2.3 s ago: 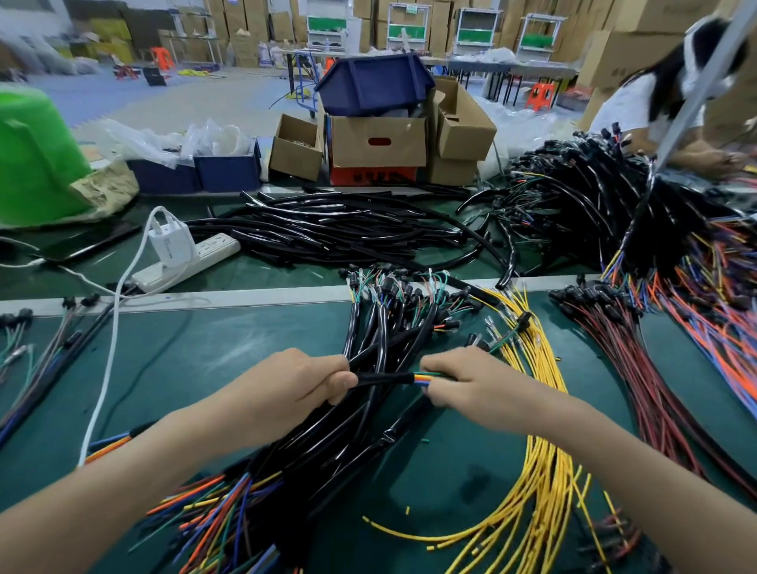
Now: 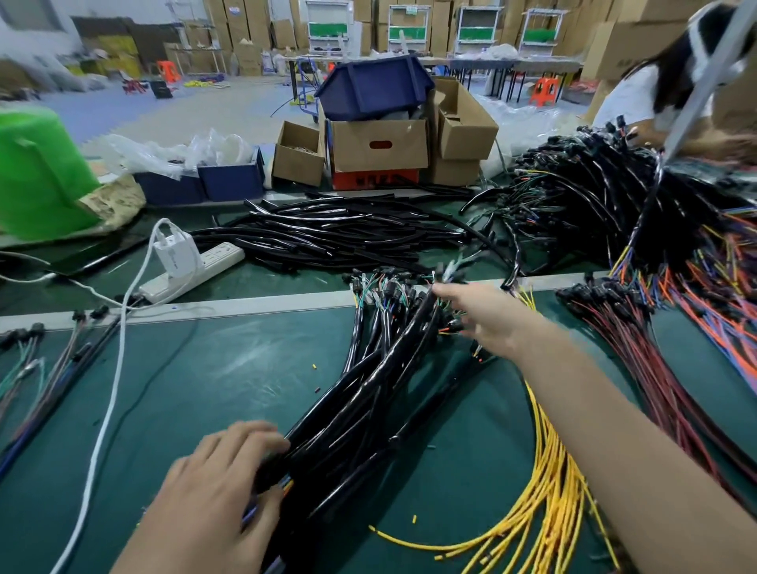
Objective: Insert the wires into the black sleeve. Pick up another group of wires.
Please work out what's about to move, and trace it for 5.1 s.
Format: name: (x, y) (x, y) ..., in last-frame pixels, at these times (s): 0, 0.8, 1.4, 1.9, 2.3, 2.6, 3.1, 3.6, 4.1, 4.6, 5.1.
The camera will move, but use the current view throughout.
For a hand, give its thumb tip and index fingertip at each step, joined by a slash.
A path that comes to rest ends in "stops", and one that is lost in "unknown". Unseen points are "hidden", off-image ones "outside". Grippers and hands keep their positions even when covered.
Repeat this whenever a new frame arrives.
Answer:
black-sleeved wire harness: (361, 393) (344, 392) hidden hidden hidden hidden hidden hidden hidden hidden hidden
green, blue and purple wire group: (18, 385) (18, 385) outside outside outside (213, 379) (328, 379) (395, 360) (394, 362) (368, 344) (436, 313)
yellow wire: hidden hidden hidden hidden hidden hidden hidden hidden (534, 503) (524, 483) (506, 387)
left hand: (288, 490)/(300, 448) (360, 426)/(344, 359) outside outside outside (224, 378)/(233, 374) (238, 464)/(271, 467) (370, 413)/(385, 440) (372, 425)/(384, 428) (323, 404)/(331, 376) (380, 400)/(398, 374)
right hand: (429, 283)/(430, 287) (340, 346)/(377, 302) (346, 359)/(331, 356) (343, 366)/(326, 362) (325, 359)/(327, 349) (305, 339)/(291, 324) (397, 276)/(395, 290) (444, 271)/(444, 268) (392, 501)/(388, 491) (395, 513)/(392, 525) (397, 382)/(388, 381)

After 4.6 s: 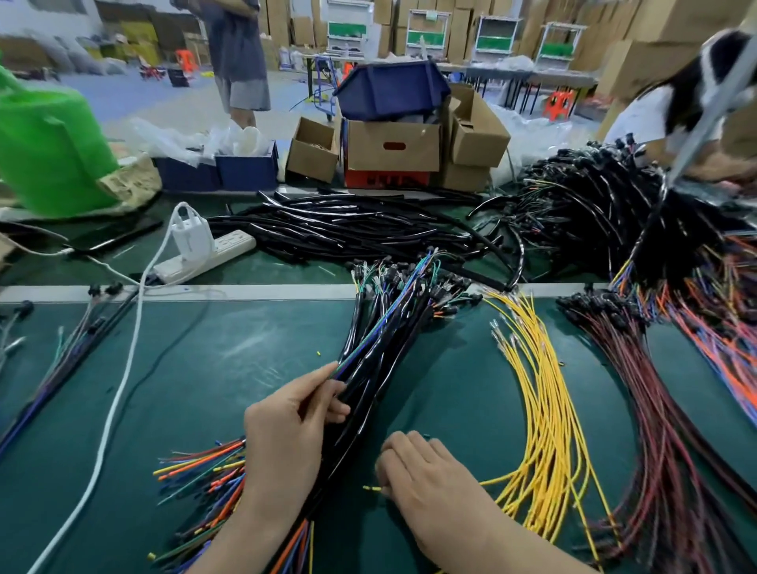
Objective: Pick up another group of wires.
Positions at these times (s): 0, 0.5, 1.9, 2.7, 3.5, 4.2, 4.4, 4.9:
green, blue and purple wire group: (378, 325) (443, 298) (446, 291) (452, 296) (455, 318) (471, 328) (464, 328) (459, 325)
yellow wire: (515, 471) (503, 376) (477, 342) (478, 351) (470, 364) (476, 344) (469, 338) (465, 325)
left hand: (329, 385)/(338, 359) (384, 382)/(403, 357) (347, 370)/(364, 347) (364, 377)/(358, 358) (381, 417)/(388, 435) (421, 410)/(419, 434) (422, 404)/(414, 431) (422, 410)/(413, 425)
right hand: (390, 492)/(387, 503) (402, 366)/(393, 363) (385, 350)/(378, 350) (376, 362)/(376, 362) (389, 405)/(377, 405) (600, 329)/(598, 328) (611, 328)/(609, 327) (599, 295)/(596, 295)

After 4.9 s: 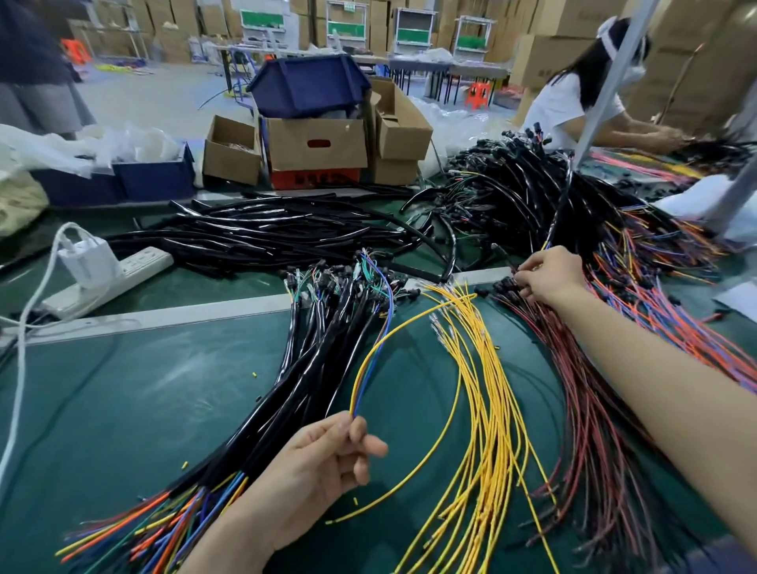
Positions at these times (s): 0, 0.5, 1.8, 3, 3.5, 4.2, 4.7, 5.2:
green, blue and purple wire group: (383, 337) (381, 337) (386, 343) (401, 338) (405, 333) (407, 329) (407, 348) (415, 355)
yellow wire: (396, 330) (391, 330) (403, 338) (416, 380) (407, 388) (411, 377) (423, 374) (439, 378)
red and black wire pair: (550, 325) (543, 225) (436, 374) (437, 355) (450, 361) (450, 352) (435, 358) (445, 361)
left hand: (359, 426)/(355, 441) (358, 423)/(354, 442) (360, 420)/(362, 447) (362, 427)/(378, 445) (347, 417)/(354, 399) (351, 417)/(357, 438) (344, 422)/(352, 450) (361, 425)/(369, 452)
right hand: (522, 279)/(521, 279) (559, 151)/(548, 161) (490, 301)/(496, 323) (366, 406)/(363, 411) (360, 395)/(364, 397) (364, 394)/(366, 397) (513, 298)/(510, 302) (636, 342)/(648, 347)

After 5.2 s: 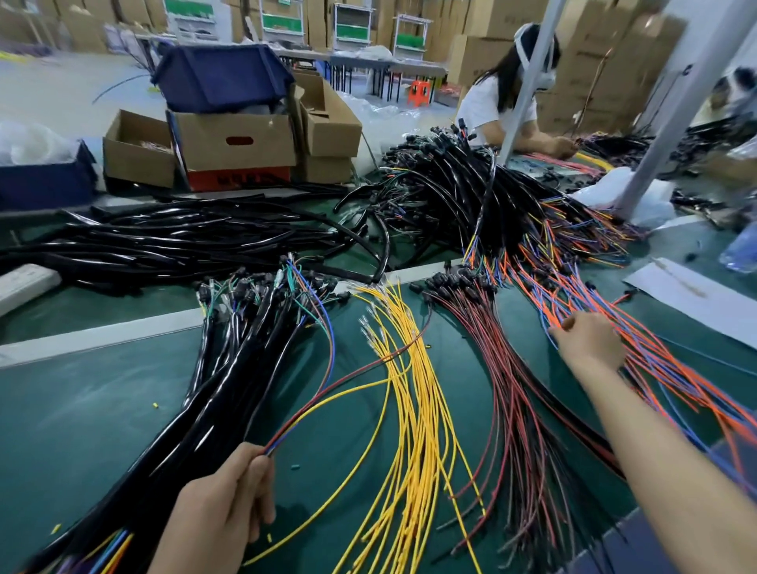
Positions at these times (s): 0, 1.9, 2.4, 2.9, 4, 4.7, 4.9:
green, blue and purple wire group: (329, 367) (330, 367) (325, 367) (324, 369) (304, 366) (300, 353) (301, 354)
red and black wire pair: (361, 370) (362, 374) (354, 370) (357, 381) (351, 391) (363, 381) (365, 390)
orange and blue wire pair: (580, 325) (572, 286) (609, 242) (484, 218) (350, 379) (345, 364) (342, 379)
left hand: (267, 452)/(277, 482) (265, 462)/(277, 485) (257, 459)/(272, 486) (269, 461)/(296, 478) (234, 444)/(264, 462) (232, 444)/(263, 454) (220, 437)/(243, 449)
right hand: (556, 327)/(567, 331) (566, 275)/(562, 280) (639, 144)/(621, 208) (580, 201)/(550, 220) (400, 342)/(393, 360) (217, 431)/(194, 420) (214, 425)/(192, 414)

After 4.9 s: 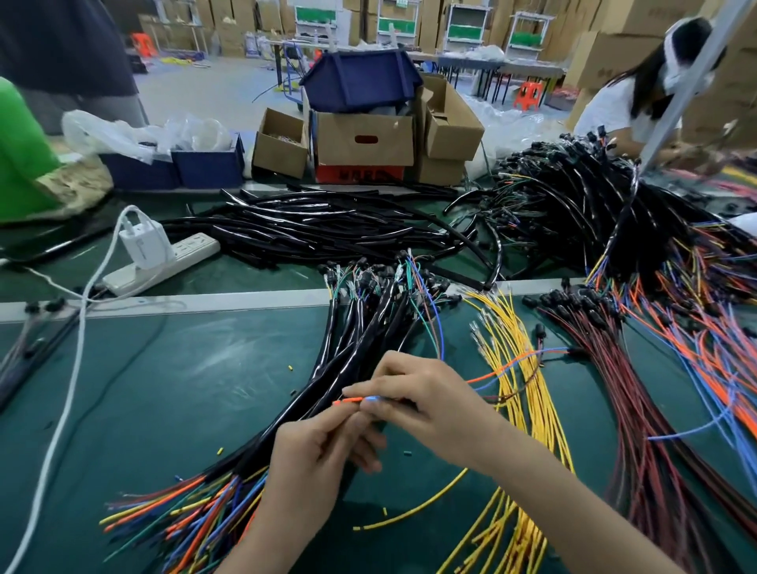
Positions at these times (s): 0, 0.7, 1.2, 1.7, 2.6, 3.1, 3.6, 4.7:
green, blue and purple wire group: (440, 349) (431, 354) (438, 360) (436, 363) (436, 364) (442, 361) (437, 358) (447, 357)
red and black wire pair: (503, 396) (495, 410) (502, 416) (501, 415) (502, 413) (508, 408) (510, 405) (518, 404)
orange and blue wire pair: (479, 381) (478, 392) (483, 396) (481, 396) (482, 395) (488, 391) (490, 386) (495, 386)
left hand: (361, 409)/(380, 424) (362, 414)/(358, 390) (388, 401)/(386, 393) (352, 403)/(362, 394) (354, 415)/(357, 418) (343, 409)/(358, 404) (366, 420)/(369, 400) (379, 409)/(374, 402)
right hand: (360, 397)/(340, 383) (363, 392)/(356, 399) (370, 401)/(367, 415) (362, 401)/(347, 394) (361, 417)/(350, 394) (372, 416)/(374, 407) (376, 417)/(376, 404) (380, 416)/(380, 401)

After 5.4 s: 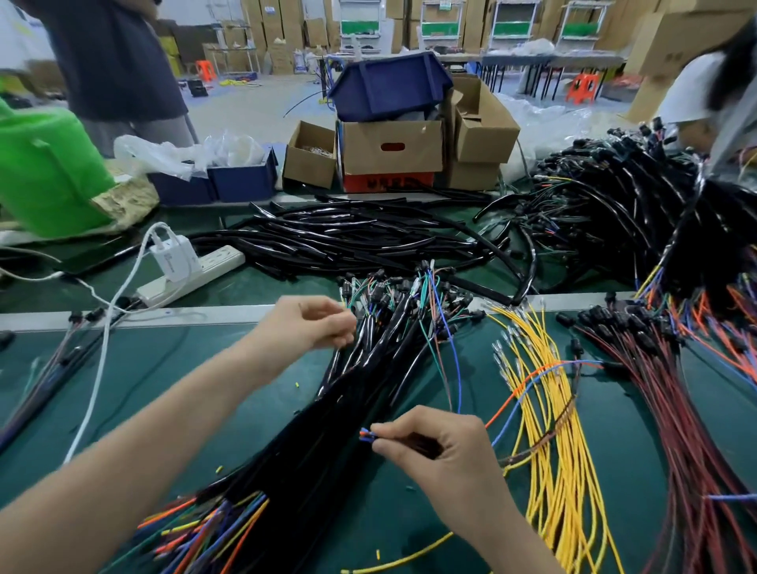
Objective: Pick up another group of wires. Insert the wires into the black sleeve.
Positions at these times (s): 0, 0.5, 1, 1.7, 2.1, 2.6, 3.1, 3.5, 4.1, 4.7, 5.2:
red and black wire pair: (532, 450) (535, 441) (538, 444) (537, 443) (534, 453) (541, 450) (542, 450) (543, 448) (547, 452) (549, 452) (533, 426)
orange and blue wire pair: (499, 417) (495, 416) (496, 416) (498, 401) (496, 404) (496, 403) (496, 405) (496, 407) (497, 405) (496, 405) (503, 393)
black sleeve: hidden hidden hidden (243, 457) (238, 526) (246, 520) (232, 531) (211, 502) (203, 472) (243, 471) (238, 505)
left hand: (356, 325)/(357, 327) (273, 275)/(283, 270) (268, 265)/(286, 260) (361, 397)/(387, 366) (368, 434)/(387, 460) (371, 438)/(382, 467) (374, 430)/(388, 433) (373, 439)/(383, 445) (390, 450)/(397, 460) (422, 453)/(405, 478) (407, 439)/(392, 476)
right hand: (372, 444)/(370, 434) (371, 442)/(370, 431) (373, 443)/(372, 433) (386, 431)/(387, 421) (389, 438)/(386, 431) (388, 443)/(386, 437) (389, 443)/(391, 436) (388, 453)/(392, 450) (398, 458)/(409, 460) (429, 428)/(422, 437) (433, 390)/(440, 416)

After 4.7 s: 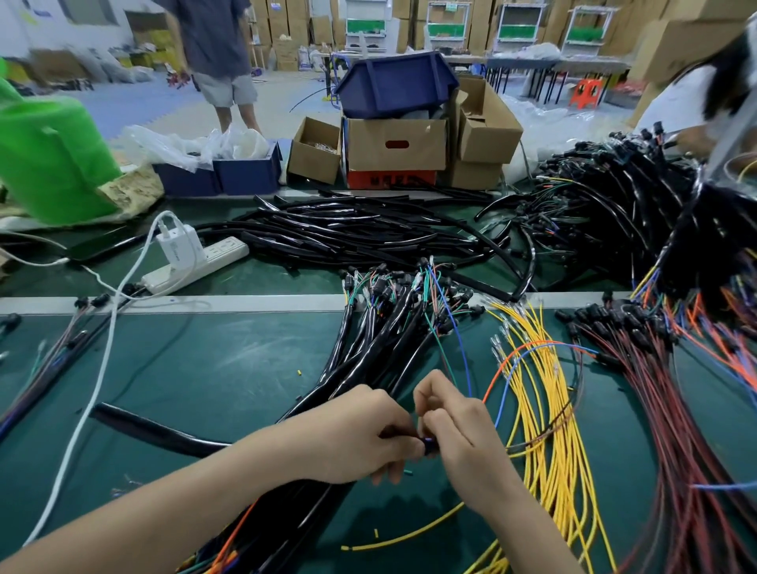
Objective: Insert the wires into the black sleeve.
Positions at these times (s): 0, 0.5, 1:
green, blue and purple wire group: (464, 379) (461, 377) (420, 377)
red and black wire pair: (544, 438) (529, 413) (493, 372)
orange and blue wire pair: (494, 393) (502, 381) (484, 369)
black sleeve: (248, 450) (243, 481) (233, 470)
left hand: (422, 438)/(404, 461) (407, 425)/(392, 458) (371, 387)/(364, 424)
right hand: (429, 414)/(422, 422) (434, 377)/(440, 403) (410, 338)/(421, 376)

